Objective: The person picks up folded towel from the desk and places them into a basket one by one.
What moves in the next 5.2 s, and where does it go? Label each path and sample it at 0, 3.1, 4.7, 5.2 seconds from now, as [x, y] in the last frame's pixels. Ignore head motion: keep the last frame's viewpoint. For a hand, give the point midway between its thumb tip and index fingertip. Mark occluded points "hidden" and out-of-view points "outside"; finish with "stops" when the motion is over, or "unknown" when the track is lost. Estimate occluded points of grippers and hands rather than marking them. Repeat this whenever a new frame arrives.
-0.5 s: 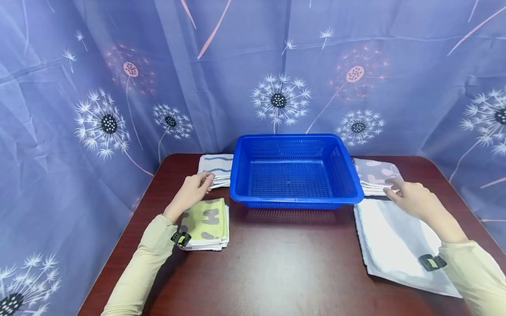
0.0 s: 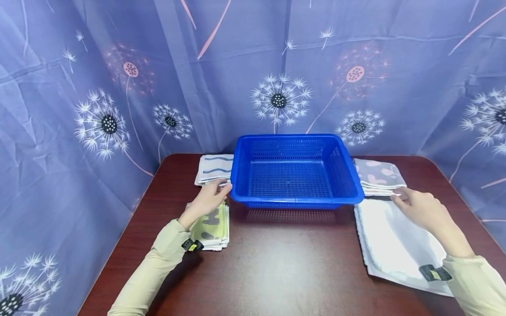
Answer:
left hand: [232, 183] [243, 187] stops

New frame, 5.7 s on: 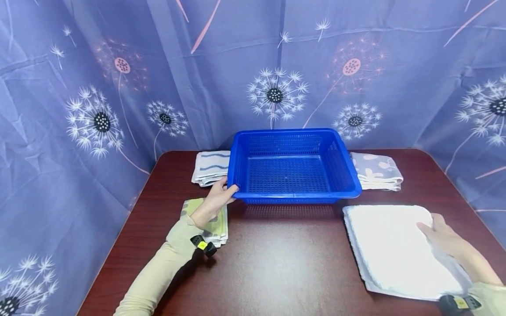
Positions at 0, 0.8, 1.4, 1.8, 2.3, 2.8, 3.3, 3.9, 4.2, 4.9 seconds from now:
white folded towel: [398, 248] [390, 253] [385, 254] [383, 255] [378, 256] [375, 258] [368, 260] [358, 260] [354, 260] [342, 261]

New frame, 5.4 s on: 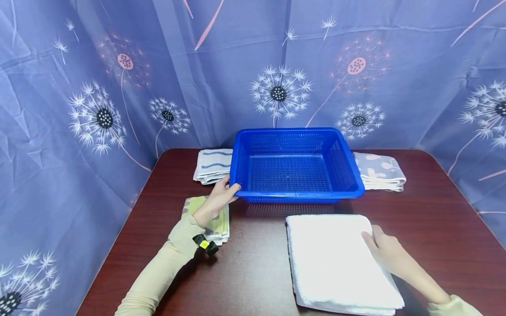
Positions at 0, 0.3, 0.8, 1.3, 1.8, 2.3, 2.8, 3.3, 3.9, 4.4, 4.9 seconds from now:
white folded towel: [336, 261] [330, 260] [325, 259] [318, 258] [313, 257] [308, 254] [304, 252] stops
left hand: [241, 180] [241, 181] [241, 181] [241, 181] [241, 181] [241, 181] [241, 180] [240, 179] [238, 200] [255, 211] [262, 217]
right hand: [370, 230] [365, 228] [359, 229] [353, 228] [347, 226] [343, 224] [339, 222] [336, 221] [338, 219] [339, 218] [338, 223]

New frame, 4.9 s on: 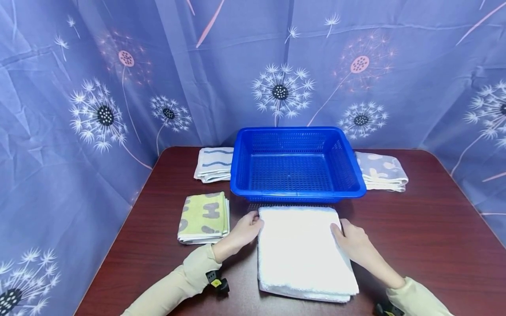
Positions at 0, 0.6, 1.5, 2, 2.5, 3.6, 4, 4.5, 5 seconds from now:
left hand: [263, 216] [266, 216] [263, 211] [260, 210] [260, 209] [258, 202] [258, 202] [257, 200] [256, 196]
right hand: [339, 223] [337, 226] [337, 217] [336, 216] [337, 215] [337, 209] [338, 211] [338, 209] [339, 204]

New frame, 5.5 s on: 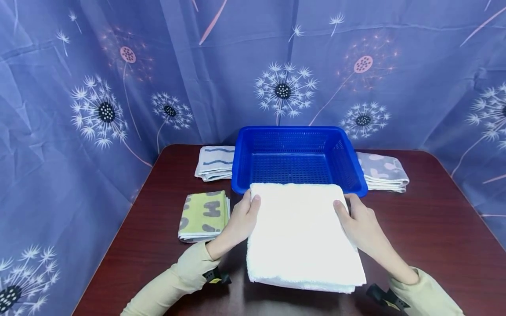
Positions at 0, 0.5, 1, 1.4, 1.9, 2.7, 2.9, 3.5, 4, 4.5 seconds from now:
white folded towel: [300, 233] [300, 227] [300, 218] [298, 212] [298, 205] [298, 198] [297, 196] [298, 193] [299, 189] [298, 184]
left hand: [257, 190] [258, 185] [258, 178] [259, 172] [257, 168] [258, 162] [259, 160] [262, 159] [264, 157] [261, 151]
right hand: [341, 198] [341, 192] [340, 185] [338, 180] [336, 175] [335, 169] [335, 166] [334, 163] [334, 159] [333, 155]

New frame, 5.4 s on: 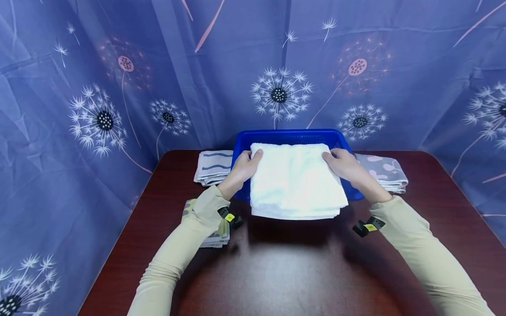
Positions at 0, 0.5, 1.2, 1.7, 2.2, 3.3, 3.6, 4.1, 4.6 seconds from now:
white folded towel: [295, 179] [294, 176] [294, 171] [293, 167] [293, 163] [292, 158] [290, 159] [290, 161] [289, 164]
right hand: [327, 152] [326, 152] [325, 149] [324, 145] [324, 143] [322, 139] [319, 139] [317, 145] [316, 150]

